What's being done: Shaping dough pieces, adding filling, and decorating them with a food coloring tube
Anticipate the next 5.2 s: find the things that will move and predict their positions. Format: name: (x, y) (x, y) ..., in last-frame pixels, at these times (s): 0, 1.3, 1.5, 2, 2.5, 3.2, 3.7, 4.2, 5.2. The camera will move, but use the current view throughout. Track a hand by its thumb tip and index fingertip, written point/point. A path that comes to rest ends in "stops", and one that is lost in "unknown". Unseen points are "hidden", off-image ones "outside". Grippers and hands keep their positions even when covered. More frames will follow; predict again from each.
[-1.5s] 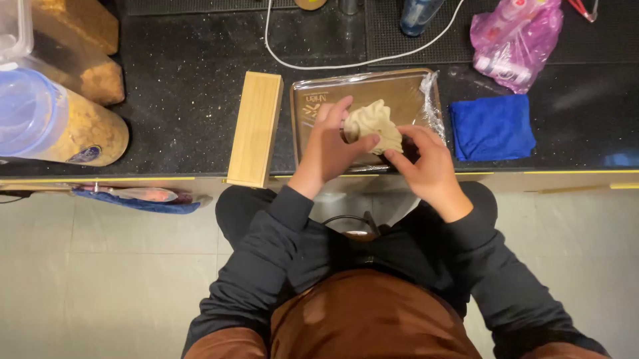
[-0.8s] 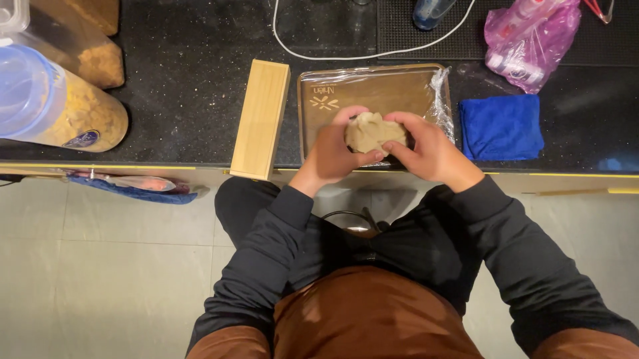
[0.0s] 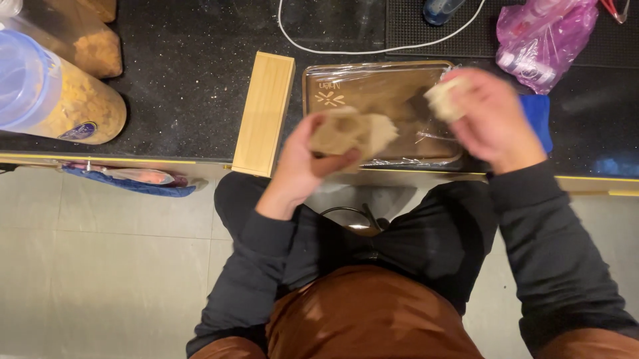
large dough lump: (349, 137) (361, 148) (365, 147) (359, 144) (314, 130) (321, 136) (347, 145) (363, 150) (280, 133)
small dough piece: (447, 98) (414, 86) stops
small dough piece: hidden hidden hidden (424, 145) (413, 132) (402, 132) stops
left hand: (360, 156)/(340, 116) (365, 156)/(342, 128) (362, 147)/(348, 127) (353, 142)/(335, 120) (303, 125)/(288, 114) (338, 150)/(305, 117) (358, 173)/(332, 103) (361, 171)/(342, 125) (283, 145)/(256, 114)
right hand: (446, 97)/(444, 81) (365, 166)/(380, 127) (377, 151)/(382, 128) (412, 143)/(413, 131) (418, 154)/(420, 125) (410, 145)/(425, 147) (356, 160)/(353, 129) (382, 137)/(375, 116) (360, 77)/(356, 64)

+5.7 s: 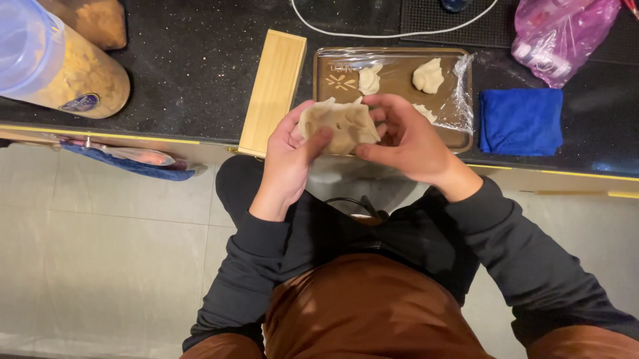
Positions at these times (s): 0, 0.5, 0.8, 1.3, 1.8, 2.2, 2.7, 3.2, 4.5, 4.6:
large dough lump: (337, 125) (337, 137) (344, 134) (345, 141) (283, 122) (274, 126) (296, 101) (333, 75) (335, 93) (335, 93)
small dough piece: hidden hidden hidden hidden (421, 104) (365, 127) (371, 115) (362, 119) (373, 161) (374, 159)
left hand: (328, 131)/(310, 103) (339, 145)/(316, 112) (341, 141)/(317, 108) (349, 145)/(329, 108) (288, 127)/(261, 95) (282, 132)/(253, 101) (313, 114)/(289, 75) (337, 81)/(333, 48) (360, 169)/(362, 154) (358, 168)/(361, 155)
right hand: (355, 154)/(364, 100) (355, 142)/(356, 124) (372, 135)/(365, 118) (371, 160)/(366, 133) (416, 116)/(424, 85) (368, 121)/(370, 117) (356, 92)/(359, 85) (361, 140)/(377, 103) (384, 170)/(378, 147) (387, 167)/(379, 145)

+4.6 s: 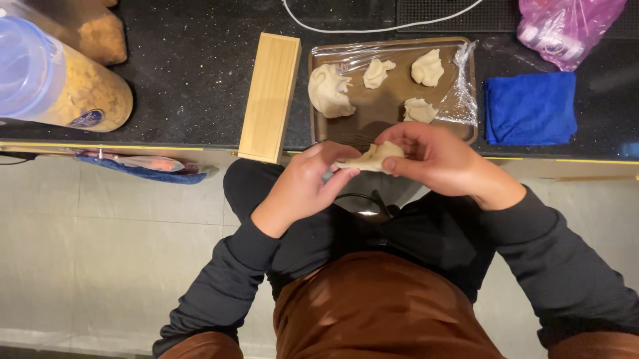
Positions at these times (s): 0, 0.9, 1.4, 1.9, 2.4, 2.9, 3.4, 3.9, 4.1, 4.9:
small dough piece: (373, 158) (360, 132) (367, 133) stops
pink plastic bag: (566, 30) (566, 30) (566, 30) (566, 30) (566, 30) (575, 2) (572, 5) (563, 14) (575, 10) (601, 23)
left hand: (356, 169)/(358, 155) (335, 104)/(335, 89) (341, 110)/(319, 69) (356, 130)/(347, 99) (394, 143)/(396, 120) (395, 161)/(401, 146) (402, 180)/(407, 164) (392, 182)/(397, 167) (395, 180)/(400, 166) (593, 11)/(596, 7)
right hand: (386, 165)/(378, 142) (356, 150)/(357, 134) (407, 125)/(406, 106) (437, 97)/(441, 87) (558, 27)/(568, 26) outside (590, 23)/(585, 8) (560, 25)/outside (593, 3)/outside (612, 15)/(616, 5)

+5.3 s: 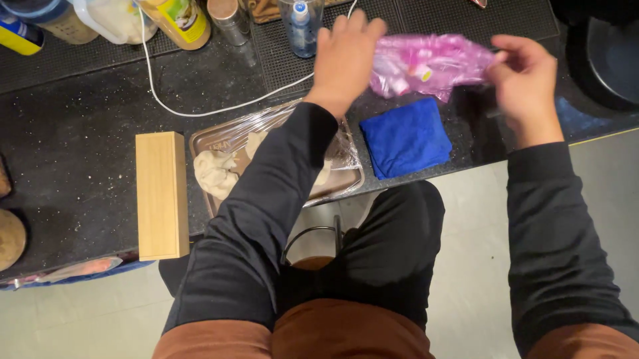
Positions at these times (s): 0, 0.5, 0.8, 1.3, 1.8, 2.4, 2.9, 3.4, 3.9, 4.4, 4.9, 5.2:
small dough piece: (256, 144) (256, 144) (256, 144) (256, 144) (256, 144) (256, 144) (256, 144) (256, 144) (256, 144) (256, 144) (262, 151) (265, 156)
pink plastic bag: (431, 65) (426, 71) (426, 74) (432, 72) (429, 76) (417, 94) stops
yellow food coloring bottle: (420, 72) (420, 72) (420, 72) (420, 72) (388, 69) (254, 288) (242, 337) (254, 309) (263, 322) (283, 282) (313, 267) (306, 266)
left hand: (366, 47)/(379, 32) (380, 56)/(399, 37) (370, 85)/(404, 70) (380, 72)/(385, 25) (375, 98)/(377, 41) (314, 261)/(313, 223) (300, 280)/(305, 256) (308, 271)/(305, 266) (302, 277)/(313, 257) (268, 228)/(268, 211) (247, 150)/(257, 146) (249, 163)/(262, 143)
right hand: (491, 67)/(494, 39) (487, 55)/(483, 54) (498, 73)/(477, 61) (399, 124)/(448, 59) (403, 75)/(415, 64) (336, 234)/(328, 205) (299, 282)/(283, 254) (302, 264)/(293, 244) (313, 240)/(298, 260) (319, 253)/(328, 219) (342, 241)/(344, 216) (341, 227)/(345, 214)

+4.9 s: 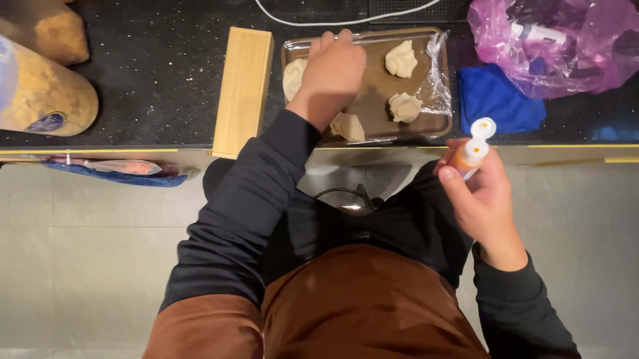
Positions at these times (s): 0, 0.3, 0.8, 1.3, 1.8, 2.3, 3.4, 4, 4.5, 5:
small dough piece: (359, 74) (363, 79) (385, 114) (401, 131) (405, 130) (405, 131) (406, 134) (404, 132) (395, 129) (389, 128)
yellow food coloring bottle: (466, 160) (473, 149) (468, 116) (445, 121) (447, 120) (449, 120) (447, 121) (474, 116) (562, 50) outside
left hand: (341, 71)/(351, 70) (344, 82)/(361, 66) (372, 112)/(377, 98) (386, 141)/(388, 106) (395, 136)/(396, 104) (398, 138)/(398, 108) (400, 143)/(400, 109) (393, 143)/(392, 108) (393, 143)/(383, 110) (397, 150)/(375, 108)
right hand: (445, 168)/(450, 146) (452, 152)/(462, 139) (460, 119)/(458, 96) (466, 107)/(434, 100) (467, 106)/(437, 97) (468, 105)/(439, 97) (471, 103)/(436, 99) (450, 131)/(463, 107) (530, 53)/outside outside

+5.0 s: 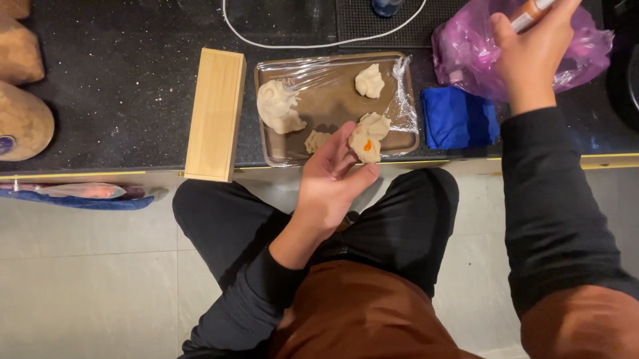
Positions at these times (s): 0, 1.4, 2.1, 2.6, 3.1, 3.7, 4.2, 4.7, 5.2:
small dough piece: (365, 146) (364, 156) (364, 164) (357, 172) (368, 181) (379, 171) (364, 171) (368, 173) (371, 172)
yellow food coloring bottle: (529, 14) (512, 52) stops
left hand: (374, 167)/(351, 127) (373, 174)/(355, 134) (358, 173)/(347, 143) (357, 179)/(353, 153) (363, 187)/(361, 161) (374, 180)/(366, 164) (362, 172)/(353, 155) (353, 188)/(360, 163) (358, 176)/(354, 159)
right hand: (498, 18)/(541, 6) (370, 173)/(380, 152) (366, 184)/(372, 148) (362, 180)/(366, 168) (381, 178)/(380, 160) (380, 169)/(380, 155) (383, 173)/(374, 159) (369, 177)/(371, 156) (399, 173)/(380, 159)

